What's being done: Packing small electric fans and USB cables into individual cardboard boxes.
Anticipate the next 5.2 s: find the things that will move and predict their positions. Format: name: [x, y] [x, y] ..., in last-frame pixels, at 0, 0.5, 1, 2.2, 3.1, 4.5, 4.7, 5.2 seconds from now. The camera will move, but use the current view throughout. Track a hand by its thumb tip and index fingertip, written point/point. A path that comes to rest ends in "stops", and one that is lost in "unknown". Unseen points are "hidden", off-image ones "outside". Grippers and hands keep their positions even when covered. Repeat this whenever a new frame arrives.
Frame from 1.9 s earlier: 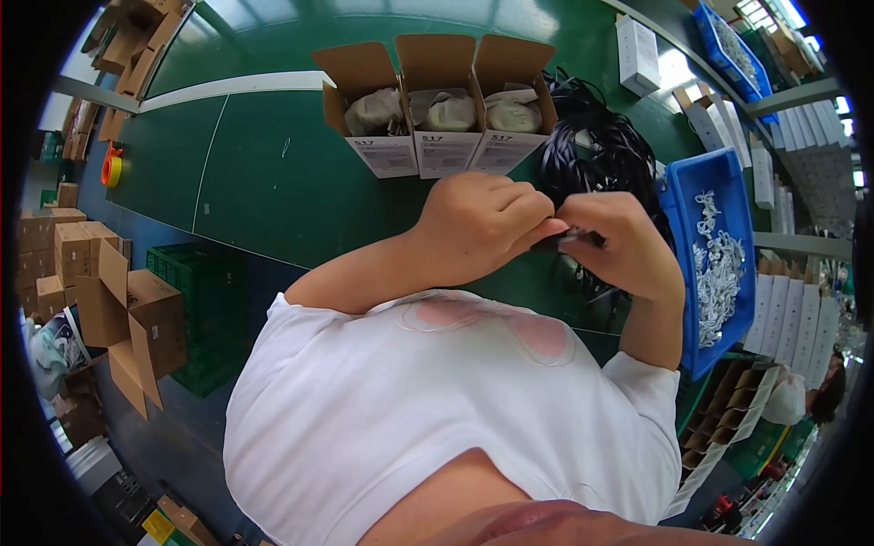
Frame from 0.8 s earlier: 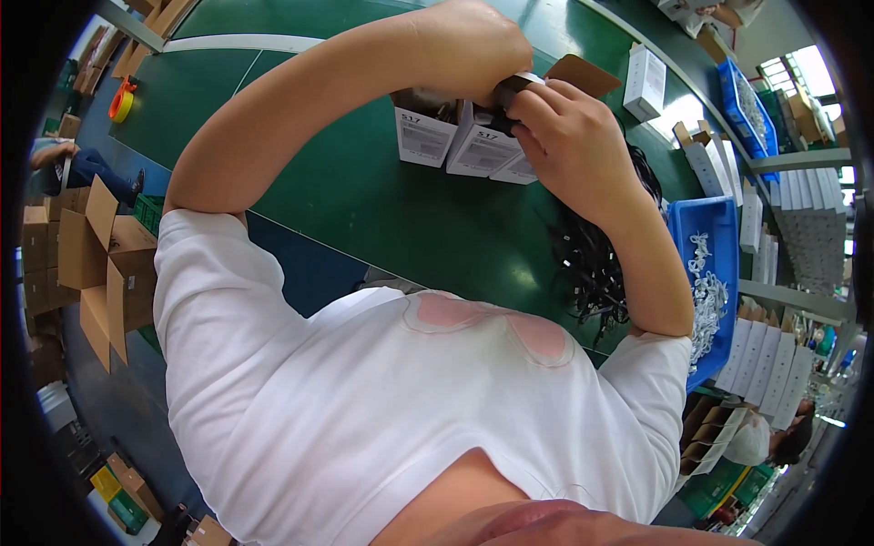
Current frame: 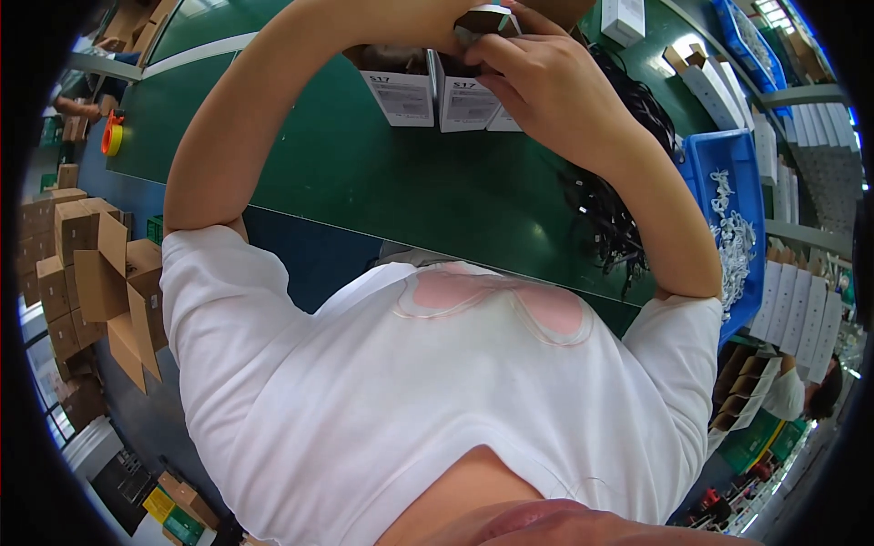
black lanyard and cable bundle: hidden hidden hidden [785, 125] [766, 179] [616, 203] [619, 180] [625, 119]
left hand: [481, 49]/[468, 42] [537, 170]/[555, 156] [561, 173]/[580, 150] unknown
right hand: [485, 71]/[484, 59] [611, 176]/[608, 166] [599, 193]/[603, 167] unknown

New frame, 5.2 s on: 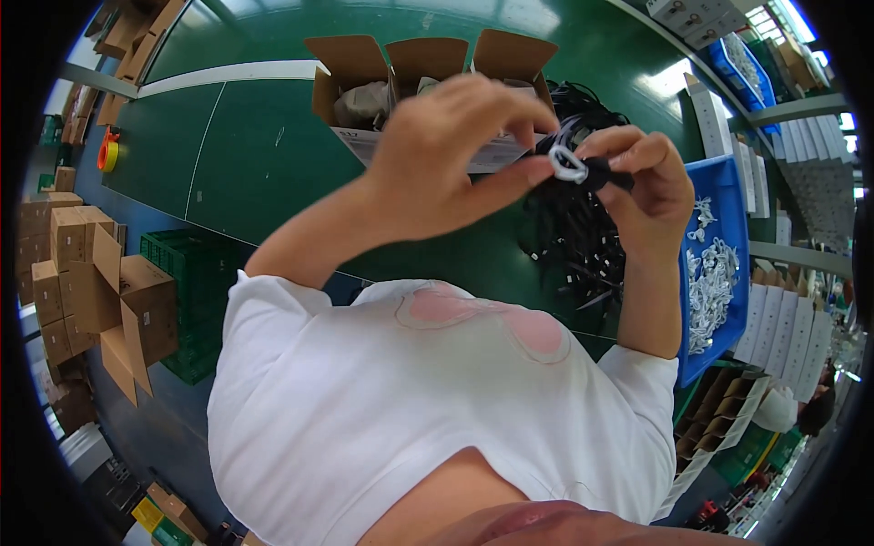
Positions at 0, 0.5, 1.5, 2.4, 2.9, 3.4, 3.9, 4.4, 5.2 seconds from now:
white mini fan box: [355, 109] [355, 109] [355, 109] [354, 178] [358, 185] [379, 175] [254, 145] [226, 141] [226, 141]
white mini fan box: [426, 68] [426, 68] [426, 68] [426, 68] [426, 68] [426, 68] [426, 68] [439, 160] [448, 179]
black lanyard and cable bundle: [587, 171] [532, 112] hidden hidden hidden hidden hidden hidden hidden
left hand: [535, 161]/[547, 127] [508, 111]/[506, 72] [591, 96]/[602, 43] [364, 207]/[356, 153] [368, 212]/[377, 165] [403, 207]/[381, 139] [272, 142]/[235, 116] [451, 200]/[433, 105] [418, 192]/[442, 171]
right hand: [588, 195]/[614, 175] [558, 128]/[572, 110] [532, 156]/[520, 135] [410, 210]/[384, 184] [417, 210]/[410, 166] [426, 203]/[406, 179] [452, 210]/[442, 186] [484, 195]/[494, 160] [475, 202]/[486, 160]

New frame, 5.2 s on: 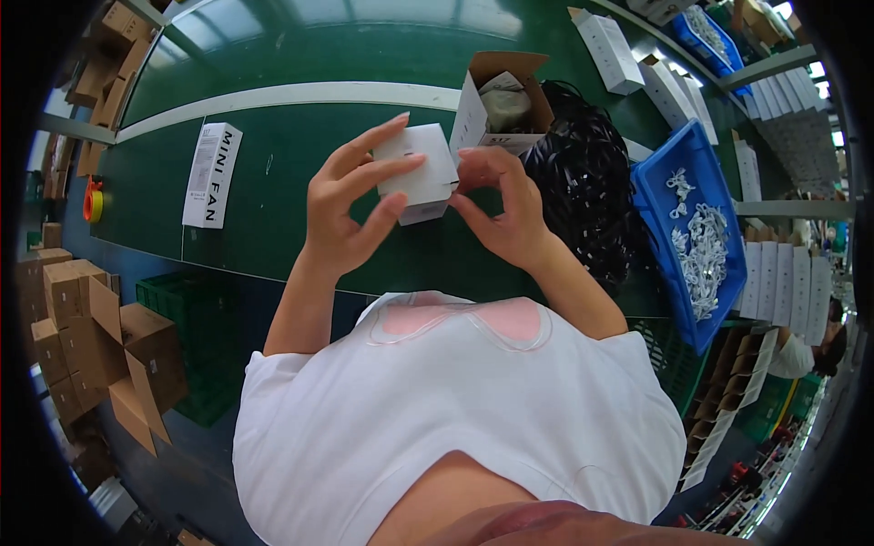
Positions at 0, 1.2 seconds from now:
white mini fan box: [417, 172] [271, 155]
left hand: [396, 196]/[415, 172] [277, 167]/[239, 129]
right hand: [454, 200]/[457, 157] [548, 153]/[574, 119]

